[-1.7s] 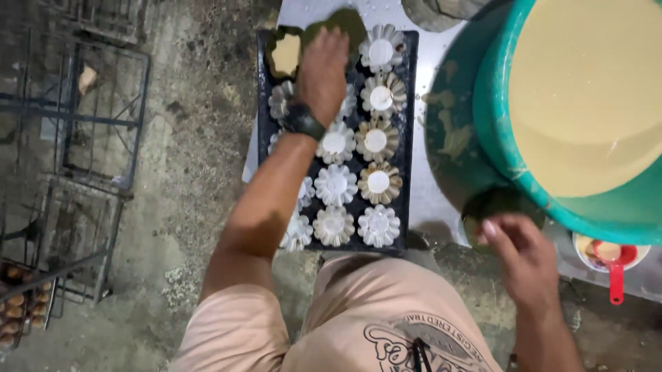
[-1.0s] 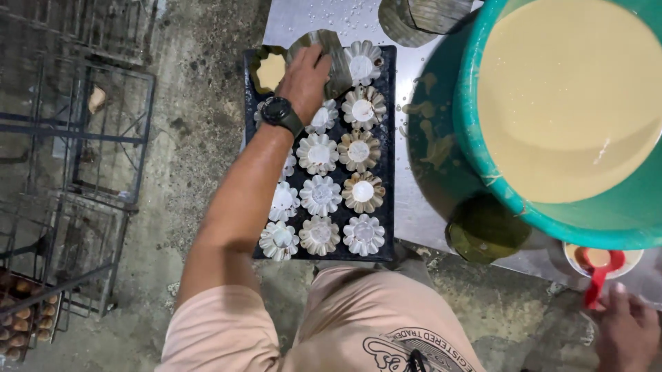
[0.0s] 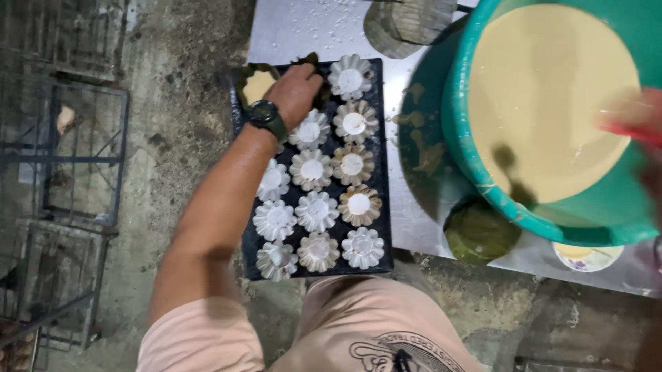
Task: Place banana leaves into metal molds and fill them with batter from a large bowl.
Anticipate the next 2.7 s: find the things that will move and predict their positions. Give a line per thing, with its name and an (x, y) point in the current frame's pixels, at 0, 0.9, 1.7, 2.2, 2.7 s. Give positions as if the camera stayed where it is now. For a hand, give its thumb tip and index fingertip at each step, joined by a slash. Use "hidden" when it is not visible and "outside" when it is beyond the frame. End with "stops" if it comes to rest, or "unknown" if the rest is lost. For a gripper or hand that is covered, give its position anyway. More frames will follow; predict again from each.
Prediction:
red plastic measuring scoop: (625, 120) (471, 104) (304, 79) (263, 71) (271, 56)
round banana leaf: (307, 80) (305, 81) (285, 93) (287, 115) (287, 115)
left hand: (310, 92)/(319, 84) (297, 101)/(304, 93) (326, 119)/(291, 56) (308, 132)/(249, 67) (267, 163)/(199, 120)
right hand: (623, 157)/(619, 156) (490, 119)/(484, 122) (357, 95)/(357, 101) (347, 101)/(330, 82) (355, 90)/(334, 66)

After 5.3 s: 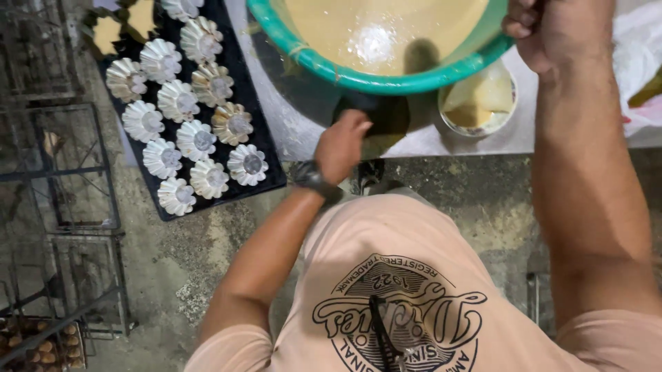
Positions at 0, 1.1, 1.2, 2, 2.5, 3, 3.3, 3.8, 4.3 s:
round banana leaf: (372, 119) (163, 21) (164, 19) (171, 20) (177, 19) (177, 22) (174, 18) (173, 15) (177, 26)
left hand: (364, 124)/(362, 122) (218, 62)/(205, 21) (219, 64)/(206, 22) (214, 45)/(216, 29) (221, 51)/(225, 38) (223, 52)/(227, 40) (220, 55)/(226, 41) (219, 51)/(221, 35) (219, 60)/(227, 45)

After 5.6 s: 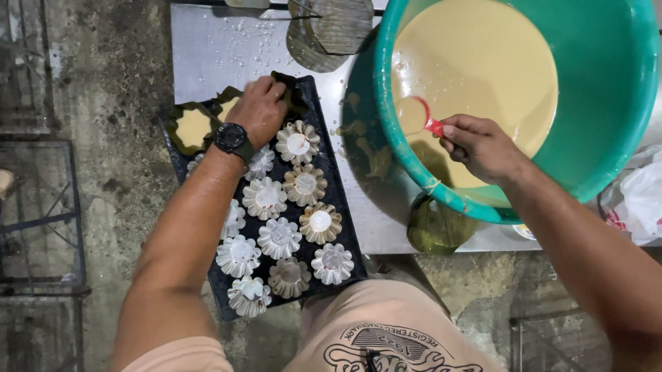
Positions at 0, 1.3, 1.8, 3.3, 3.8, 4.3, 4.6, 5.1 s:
red plastic measuring scoop: (416, 116) (291, 55) (294, 47) hidden hidden hidden (582, 76) (541, 43)
round banana leaf: (281, 97) (316, 86) stops
round banana leaf: hidden hidden hidden (416, 214) (410, 205) (419, 224) (366, 215) (323, 210)
left hand: (278, 112)/(281, 108) (269, 155)/(187, 105) (239, 180)/(159, 154) (425, 253)/(422, 224) (418, 238)/(421, 218) (401, 221)/(400, 213) (337, 215)/(338, 203) (299, 205)/(296, 191)
right hand: (447, 129)/(438, 134) (350, 100)/(328, 72) (353, 91)/(332, 62) unknown

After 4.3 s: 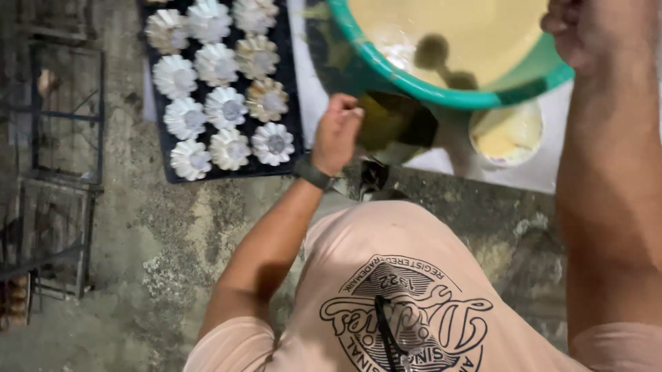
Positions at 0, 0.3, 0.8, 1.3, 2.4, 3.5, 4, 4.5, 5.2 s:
red plastic measuring scoop: hidden outside outside outside outside outside (628, 111) (575, 115) (556, 121)
round banana leaf: (385, 122) (330, 110) (286, 102) (234, 64) (231, 51) (234, 54) (211, 54) (237, 46) (340, 150)
left hand: (364, 116)/(364, 108) (298, 104)/(300, 94) (260, 91)/(258, 78) (208, 39)/(193, 25) (230, 64)/(230, 46) (217, 49)/(213, 44) (188, 54)/(177, 55) (223, 23)/(199, 26) (312, 137)/(297, 129)

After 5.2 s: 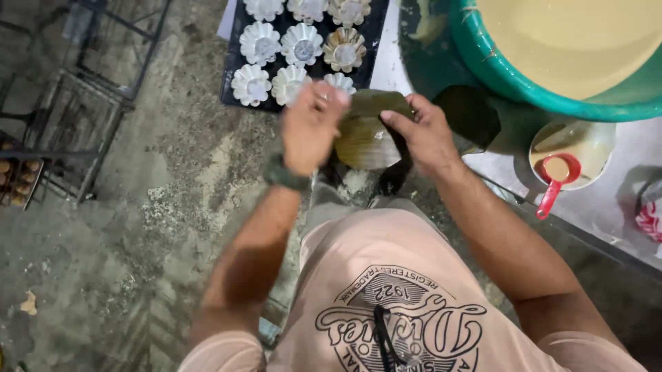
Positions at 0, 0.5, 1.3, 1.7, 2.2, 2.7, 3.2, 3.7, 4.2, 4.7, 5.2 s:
round banana leaf: (370, 129) (360, 158) (357, 169) (355, 176) (357, 172) (353, 182) (346, 186) (341, 194) (338, 170) (336, 157) (331, 161)
left hand: (350, 103)/(338, 94) (362, 186)/(350, 153) (348, 189)/(347, 168) (345, 184)/(345, 170) (342, 187)/(345, 179) (343, 189)/(345, 182) (334, 187)/(338, 181) (310, 181)/(307, 165) (322, 187)/(318, 175) (340, 174)/(336, 159) (336, 172)/(335, 162)
right hand: (386, 114)/(387, 108) (384, 150)/(375, 140) (378, 167)/(371, 161) (369, 174)/(366, 165) (361, 179)/(360, 168) (359, 183)/(353, 174) (352, 185)/(346, 177) (366, 185)/(361, 154) (361, 171)/(360, 154) (342, 218)/(343, 172) (339, 222)/(336, 177)

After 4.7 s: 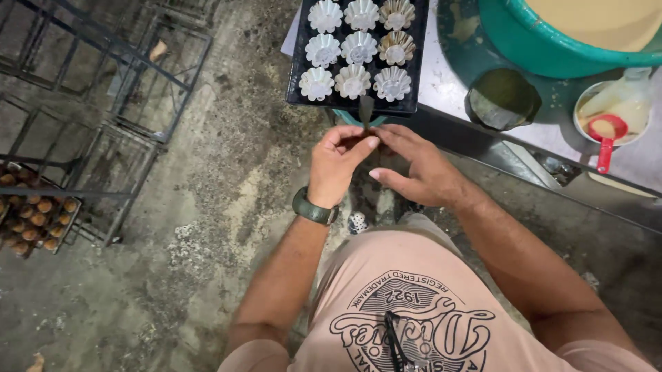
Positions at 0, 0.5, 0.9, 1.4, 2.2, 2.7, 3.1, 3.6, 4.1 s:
round banana leaf: (366, 122) (363, 125) (362, 137) (349, 129) (392, 102) (403, 80) (371, 43) (357, 48) (351, 29)
round banana leaf: hidden hidden hidden hidden (473, 106) (504, 71) stops
left hand: (370, 143)/(363, 132) (366, 140)/(363, 134) (359, 142)/(355, 139) (354, 142)/(351, 137) (356, 116)/(368, 102) (348, 78)/(361, 80) (360, 52)/(363, 42) (337, 42)/(341, 43) (334, 29)/(324, 31)
right hand: (377, 176)/(375, 131) (376, 176)/(370, 133) (371, 184)/(365, 138) (362, 183)/(361, 132) (505, 97)/(501, 102) (422, 77)/(416, 64) (384, 75)/(381, 44) (381, 43)/(382, 42) (369, 22)/(377, 21)

